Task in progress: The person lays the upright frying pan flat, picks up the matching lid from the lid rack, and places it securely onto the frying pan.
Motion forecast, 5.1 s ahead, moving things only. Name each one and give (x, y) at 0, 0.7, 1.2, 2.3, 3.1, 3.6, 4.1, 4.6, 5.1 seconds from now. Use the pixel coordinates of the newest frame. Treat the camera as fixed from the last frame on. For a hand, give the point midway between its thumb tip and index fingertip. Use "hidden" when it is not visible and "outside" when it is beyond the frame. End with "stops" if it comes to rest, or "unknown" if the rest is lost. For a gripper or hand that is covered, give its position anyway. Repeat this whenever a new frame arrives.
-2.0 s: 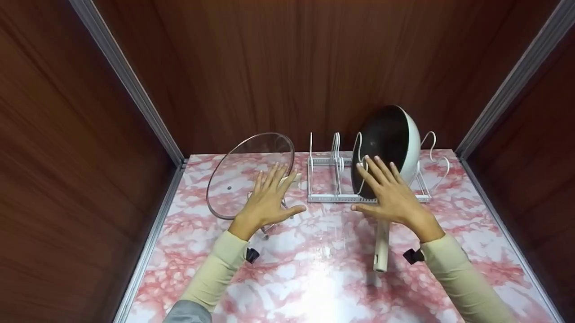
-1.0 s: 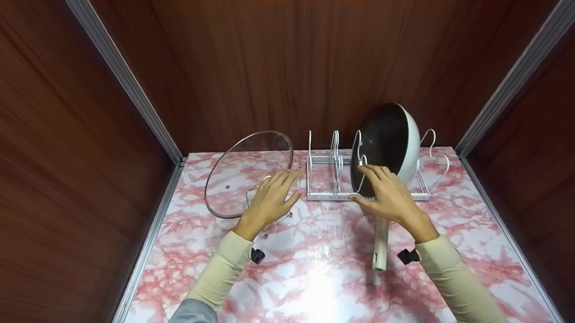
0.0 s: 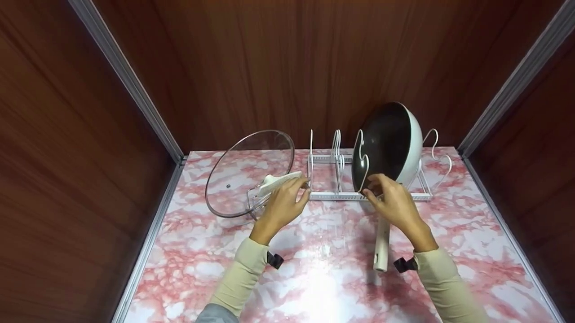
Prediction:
left hand: (314, 182) (327, 190) (338, 198) (359, 203) (369, 201) (378, 203) (389, 207) (393, 208) (396, 208)
right hand: (370, 183) (378, 189) (381, 194) (388, 206) (392, 214) (387, 221) (385, 226) (380, 231) (376, 233)

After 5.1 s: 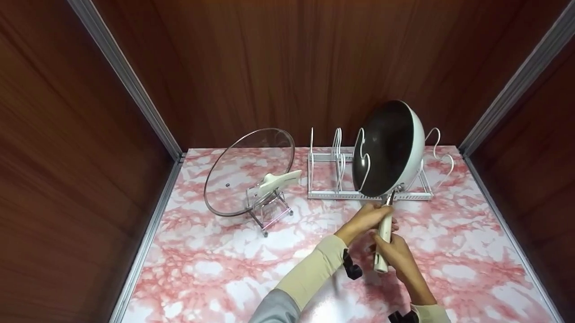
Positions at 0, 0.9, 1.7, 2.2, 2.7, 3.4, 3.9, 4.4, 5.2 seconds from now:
white frying pan with dark interior: (389, 151) (389, 151) (389, 150) (388, 151) (388, 150) (393, 144) (394, 141) (395, 137) (398, 128)
left hand: (397, 208) (399, 211) (399, 213) (398, 214) (398, 216) (400, 211) (401, 208) (403, 206) (408, 201)

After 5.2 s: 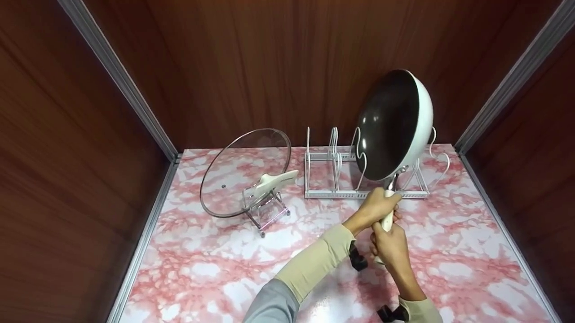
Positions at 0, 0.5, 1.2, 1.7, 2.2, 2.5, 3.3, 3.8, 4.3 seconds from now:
white frying pan with dark interior: (394, 127) (396, 123) (397, 122) (398, 119) (400, 117) (401, 115) (406, 110) (406, 108) (407, 105)
left hand: (404, 199) (406, 195) (408, 193) (411, 192) (413, 192) stops
right hand: (377, 224) (380, 224) (382, 222) (383, 222) (385, 222) stops

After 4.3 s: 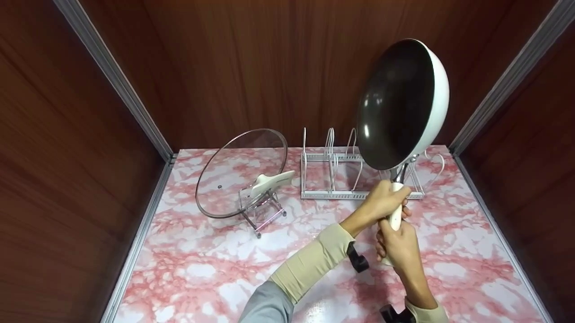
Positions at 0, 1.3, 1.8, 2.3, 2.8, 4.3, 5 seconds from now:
white frying pan with dark interior: (402, 107) (388, 107) (380, 108) (377, 109) (369, 112) (352, 121) (348, 124)
left hand: (411, 194) (396, 189) (391, 192) (393, 189) (385, 183) (365, 190) (356, 194)
right hand: (384, 223) (369, 220) (367, 224) (365, 223) (363, 224) (341, 223) (330, 224)

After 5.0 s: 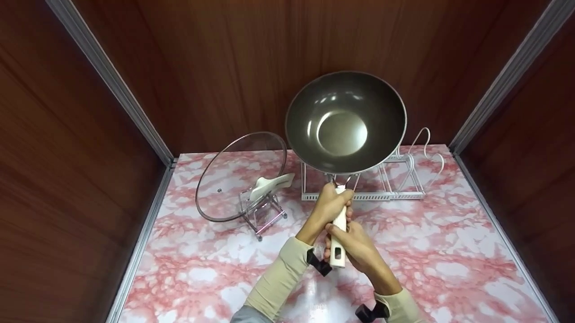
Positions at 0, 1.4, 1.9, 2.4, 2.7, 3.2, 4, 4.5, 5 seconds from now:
white frying pan with dark interior: (346, 125) (343, 131) (341, 137) (345, 141) (347, 145) (351, 149) (354, 154) (358, 157) (362, 159)
left hand: (355, 194) (340, 197) (335, 204) (333, 209) (333, 210) (331, 215) stops
right hand: (331, 226) (365, 197) (402, 164) (406, 140) (404, 130) (399, 132) (401, 154) (407, 159) (412, 162)

